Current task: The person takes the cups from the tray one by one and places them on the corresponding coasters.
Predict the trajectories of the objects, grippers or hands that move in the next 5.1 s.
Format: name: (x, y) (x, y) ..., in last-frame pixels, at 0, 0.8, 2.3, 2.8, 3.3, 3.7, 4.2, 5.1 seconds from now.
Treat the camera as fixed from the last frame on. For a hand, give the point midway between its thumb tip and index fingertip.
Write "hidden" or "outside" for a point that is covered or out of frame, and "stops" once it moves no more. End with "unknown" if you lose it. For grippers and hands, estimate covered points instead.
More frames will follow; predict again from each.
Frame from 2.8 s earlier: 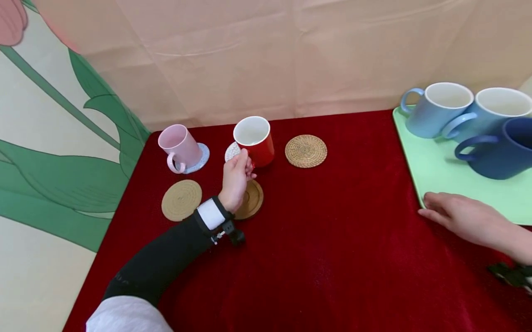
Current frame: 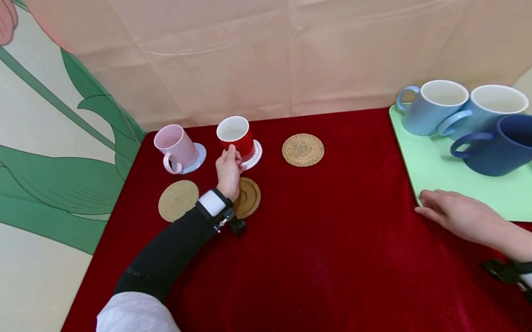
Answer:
dark blue mug: (502, 146) (502, 146) (502, 146) (502, 146) (504, 146) (499, 148) (482, 155) (460, 165)
left hand: (250, 151) (242, 149) (336, 194) (334, 193) (334, 193) (332, 193) stops

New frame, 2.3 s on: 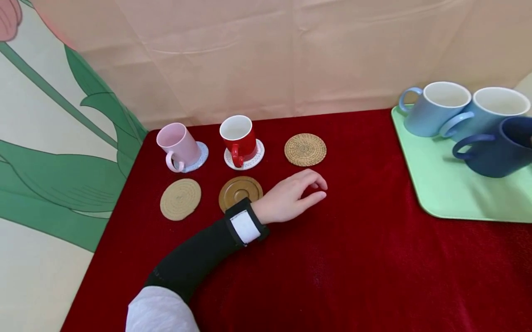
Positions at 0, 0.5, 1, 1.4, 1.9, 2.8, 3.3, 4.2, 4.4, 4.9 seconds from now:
dark blue mug: (504, 148) (504, 148) (506, 147) (501, 149) (484, 157) (462, 166) (455, 171) stops
left hand: (338, 193) (336, 192) (336, 193) (335, 193) (335, 193) (332, 194) (369, 182) (448, 166) (449, 172) (447, 176)

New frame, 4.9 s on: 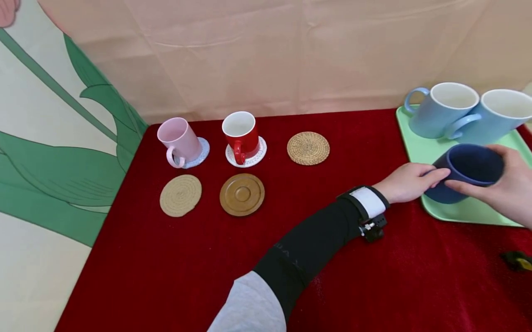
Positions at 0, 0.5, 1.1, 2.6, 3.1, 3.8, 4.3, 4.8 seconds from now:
dark blue mug: (462, 173) (464, 164) (431, 160) (312, 126) (308, 124) (311, 128) stops
left hand: (453, 179) (450, 173) (416, 170) (332, 139) (333, 135) (336, 140) stops
right hand: (483, 162) (487, 150) (457, 183) (447, 216) stops

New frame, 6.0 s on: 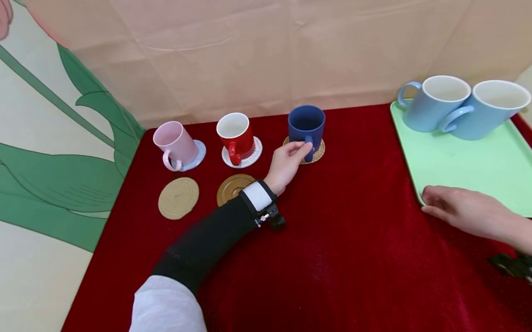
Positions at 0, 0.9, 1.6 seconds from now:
left hand: (324, 144) (298, 166) (304, 172)
right hand: (442, 210) (438, 196) (457, 86)

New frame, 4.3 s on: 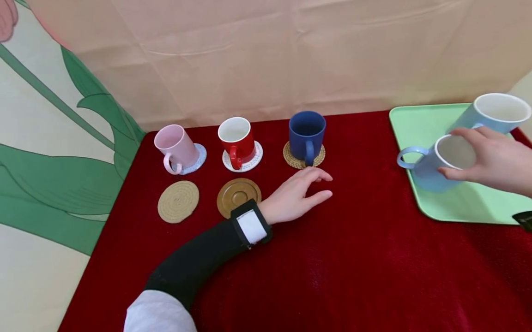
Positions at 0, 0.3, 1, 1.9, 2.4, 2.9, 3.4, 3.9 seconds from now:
light blue mug: (443, 163) (447, 171) (452, 180) (456, 182) (437, 171) (376, 171) (307, 181) (255, 189)
left hand: (345, 187) (392, 173) (444, 170) (442, 185) (417, 177) (361, 182) (297, 198) (248, 212)
right hand: (460, 154) (465, 161) (468, 173) (471, 175) (467, 162) (445, 197) (442, 214) (438, 212)

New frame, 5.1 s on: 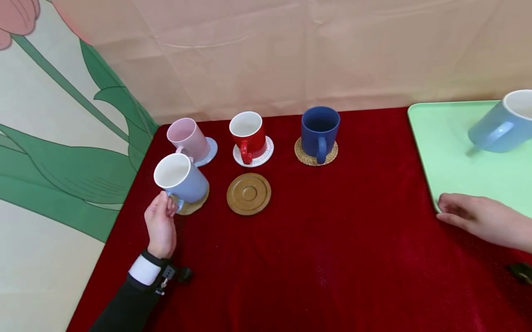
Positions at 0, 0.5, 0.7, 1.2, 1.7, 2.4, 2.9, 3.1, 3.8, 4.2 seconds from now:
left hand: (179, 201) (172, 204) (173, 205) (178, 203) (180, 203) (180, 201) (182, 184) (219, 183) (300, 190) (303, 193)

